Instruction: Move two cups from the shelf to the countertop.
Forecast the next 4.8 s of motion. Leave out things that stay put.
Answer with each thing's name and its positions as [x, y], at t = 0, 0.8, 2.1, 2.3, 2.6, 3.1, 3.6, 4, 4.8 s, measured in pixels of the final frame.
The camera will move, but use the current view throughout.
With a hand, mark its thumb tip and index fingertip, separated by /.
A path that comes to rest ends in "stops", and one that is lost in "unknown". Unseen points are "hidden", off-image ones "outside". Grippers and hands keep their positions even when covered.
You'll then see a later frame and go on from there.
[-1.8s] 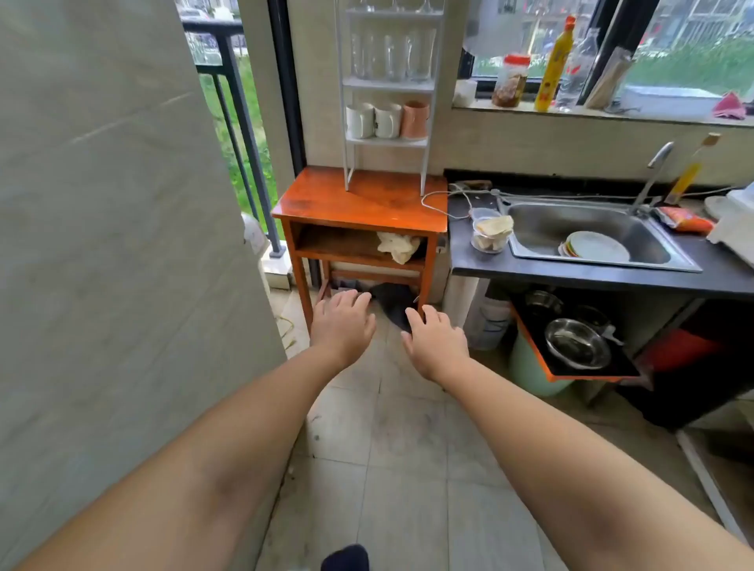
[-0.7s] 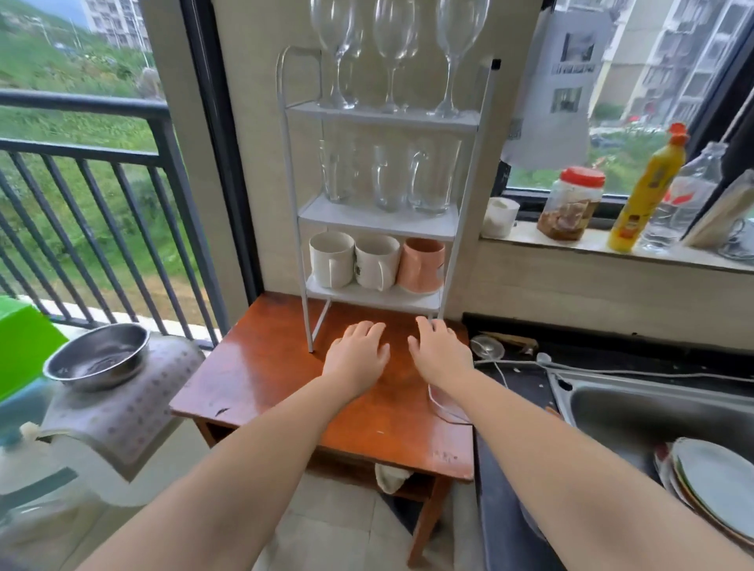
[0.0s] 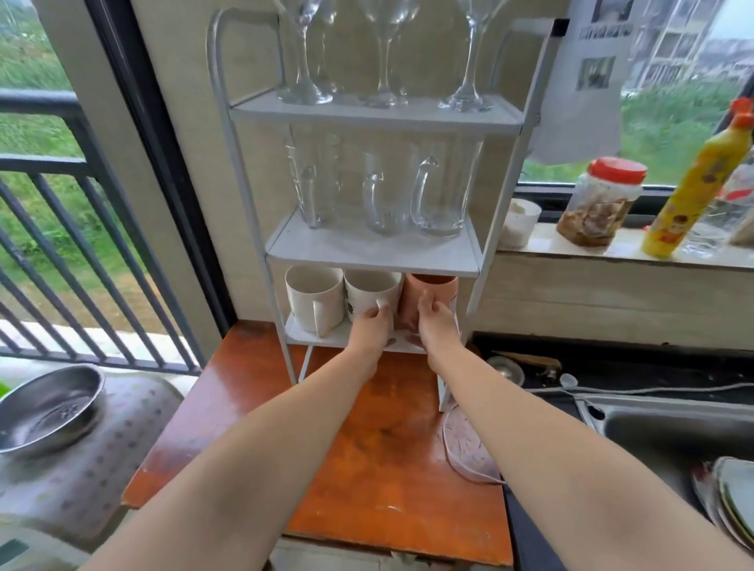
white ceramic mug: [373, 294] [353, 349] hidden hidden hidden hidden hidden hidden hidden
pink ceramic mug: [429, 298] [421, 340] hidden hidden hidden hidden hidden hidden hidden
left hand: [384, 302]/[396, 313] [350, 357]/[375, 381] unknown
right hand: [430, 290]/[415, 302] [427, 340]/[406, 362] unknown

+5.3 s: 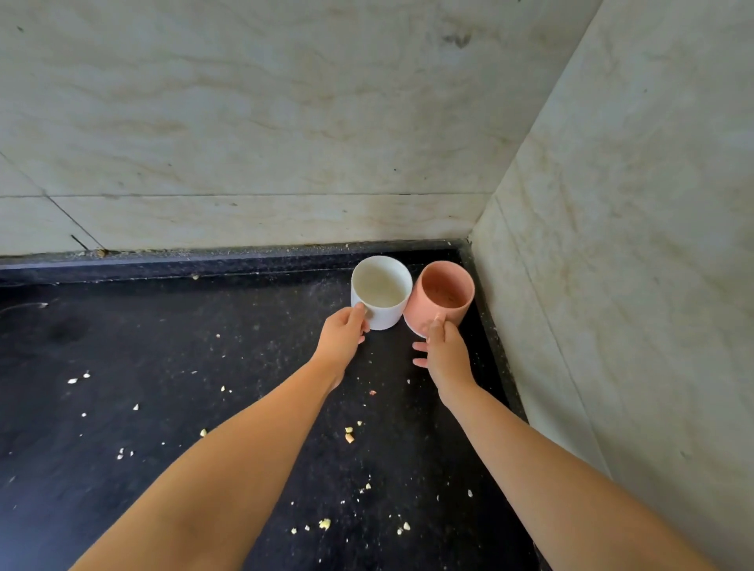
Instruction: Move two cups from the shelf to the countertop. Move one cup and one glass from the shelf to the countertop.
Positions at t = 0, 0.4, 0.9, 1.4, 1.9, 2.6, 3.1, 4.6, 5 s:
white ceramic mug: [381, 291] [383, 270] [385, 274] [385, 274] [385, 274] hidden hidden hidden hidden
pink ceramic mug: [439, 298] [439, 276] [442, 281] [442, 281] [442, 281] hidden hidden hidden hidden
left hand: [359, 304]/[369, 327] [362, 285]/[377, 300] [346, 300]/[341, 300] [264, 357]/[259, 330] outside unknown
right hand: [439, 317]/[430, 318] [436, 293]/[431, 295] [451, 306]/[450, 314] [358, 358]/[350, 318] outside unknown

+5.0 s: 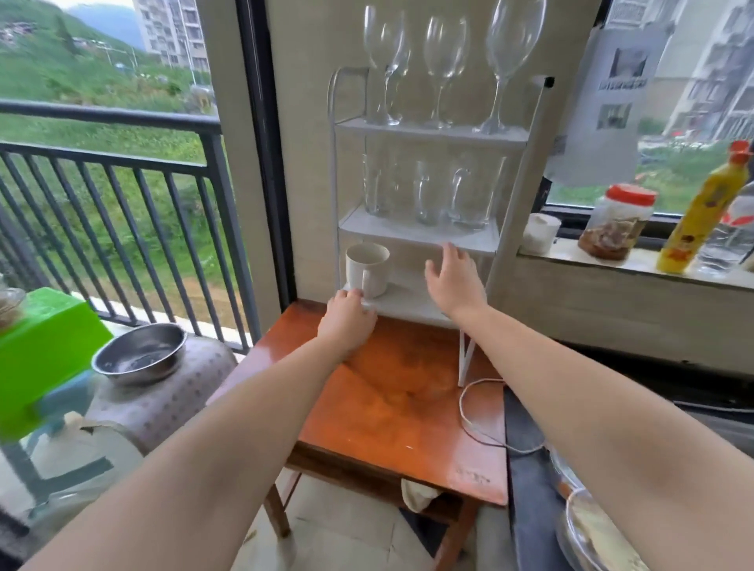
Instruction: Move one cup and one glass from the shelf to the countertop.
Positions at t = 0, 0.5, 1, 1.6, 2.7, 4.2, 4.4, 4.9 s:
white ceramic mug: [368, 268] [367, 266] [370, 269] [344, 287] outside hidden hidden hidden
tall clear glass mug: [474, 191] [473, 186] [470, 191] [440, 215] outside hidden hidden hidden
left hand: [370, 304]/[361, 293] [373, 277]/[376, 284] [371, 277]/[379, 281] [345, 295]/[353, 302] outside unknown
right hand: [430, 261]/[439, 245] [449, 192]/[451, 195] [470, 179]/[460, 203] [444, 207]/[436, 238] unknown

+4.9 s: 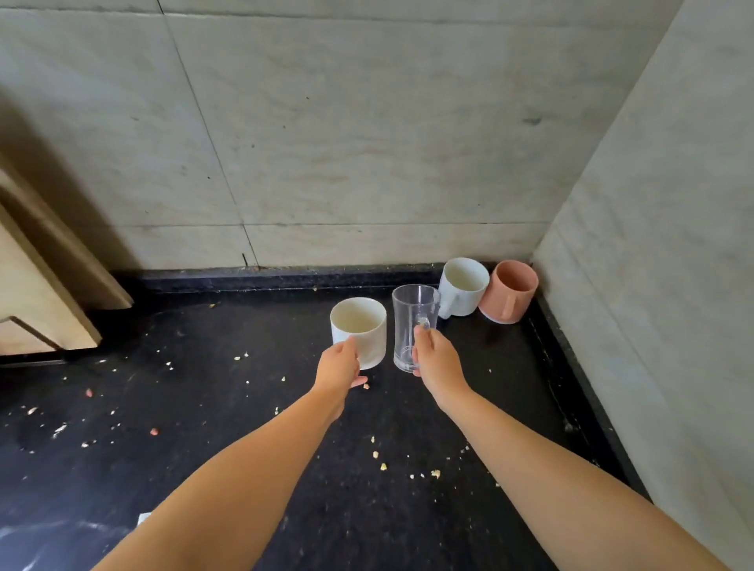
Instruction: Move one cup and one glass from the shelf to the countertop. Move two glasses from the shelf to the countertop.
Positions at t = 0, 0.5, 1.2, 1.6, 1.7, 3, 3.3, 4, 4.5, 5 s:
white ceramic mug: [359, 331] [369, 291] [377, 285] stops
tall clear glass mug: [415, 326] [422, 284] [426, 275] stops
left hand: [351, 345]/[360, 346] [360, 305]/[366, 307] [370, 301]/[379, 304] [361, 311]/[357, 312] [366, 323]/[361, 318] outside unknown
right hand: [417, 323]/[409, 345] [416, 287]/[408, 298] [416, 289]/[409, 297] [411, 323]/[426, 303] [411, 337]/[416, 310] outside unknown

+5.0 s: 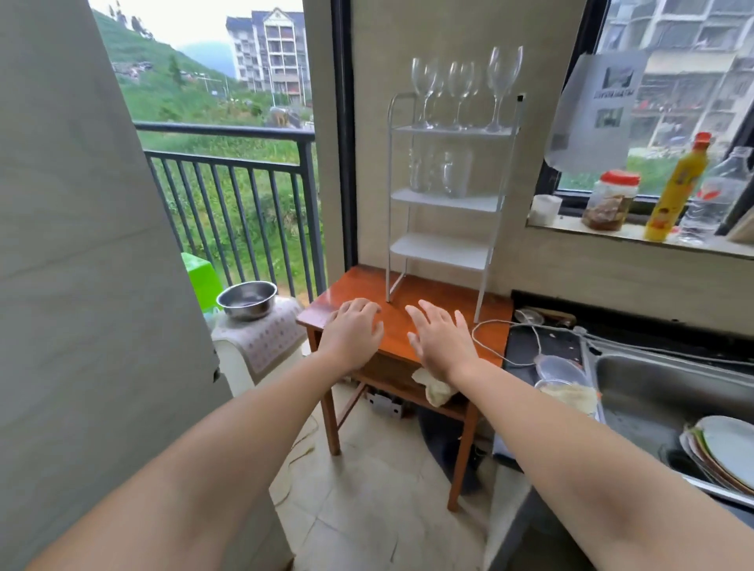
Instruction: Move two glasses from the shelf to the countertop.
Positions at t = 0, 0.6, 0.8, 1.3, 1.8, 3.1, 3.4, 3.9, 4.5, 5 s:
patterned glass mug: [419, 168] [419, 168] [419, 168] [419, 161] [418, 167] [424, 369] [506, 492] outside hidden hidden
ribbed glass mug: [456, 172] [456, 172] [456, 172] [456, 163] [456, 172] [477, 409] outside hidden hidden hidden
left hand: [380, 320]/[379, 307] [407, 206]/[406, 203] [415, 187]/[413, 181] [426, 167]/[428, 174] [420, 166]/[423, 175] [419, 364]/[427, 381] [500, 486]/[492, 499] outside unknown
right hand: [409, 330]/[408, 303] [431, 203]/[439, 192] [442, 180]/[449, 177] [439, 168]/[435, 177] [461, 161]/[450, 176] [499, 405]/[473, 412] outside unknown

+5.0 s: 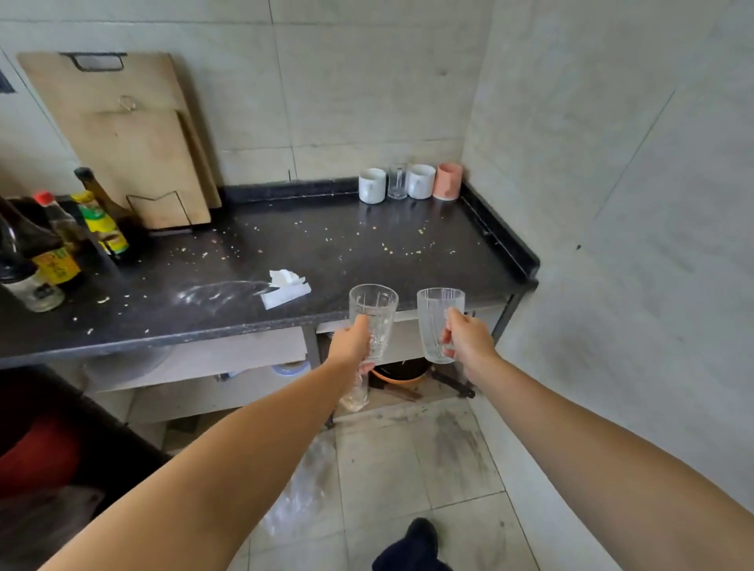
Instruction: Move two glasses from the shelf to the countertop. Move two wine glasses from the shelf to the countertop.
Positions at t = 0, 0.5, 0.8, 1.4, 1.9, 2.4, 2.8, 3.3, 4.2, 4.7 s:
patterned glass mug: [373, 320] [415, 240] [425, 213] [433, 180] [435, 178] [437, 181] [437, 184] [437, 184] [437, 184] hidden
ribbed glass mug: [439, 324] [475, 234] [473, 212] [463, 180] [463, 177] [464, 179] [467, 178] [467, 178] [467, 178] hidden
left hand: [366, 320]/[372, 335] [411, 238]/[412, 252] [420, 212]/[423, 225] [427, 187]/[433, 189] [432, 192]/[436, 191] [430, 190]/[437, 191] [423, 183]/[423, 192] [430, 158]/[427, 154] [320, 214]/[304, 211] [248, 410]/[213, 415]
right hand: [452, 313]/[445, 330] [482, 227]/[480, 237] [481, 207]/[476, 214] [468, 182]/[461, 188] [468, 183]/[456, 193] [467, 186]/[457, 195] [469, 185]/[471, 191] [453, 160]/[452, 149] [341, 205]/[326, 201] [260, 358]/[230, 360]

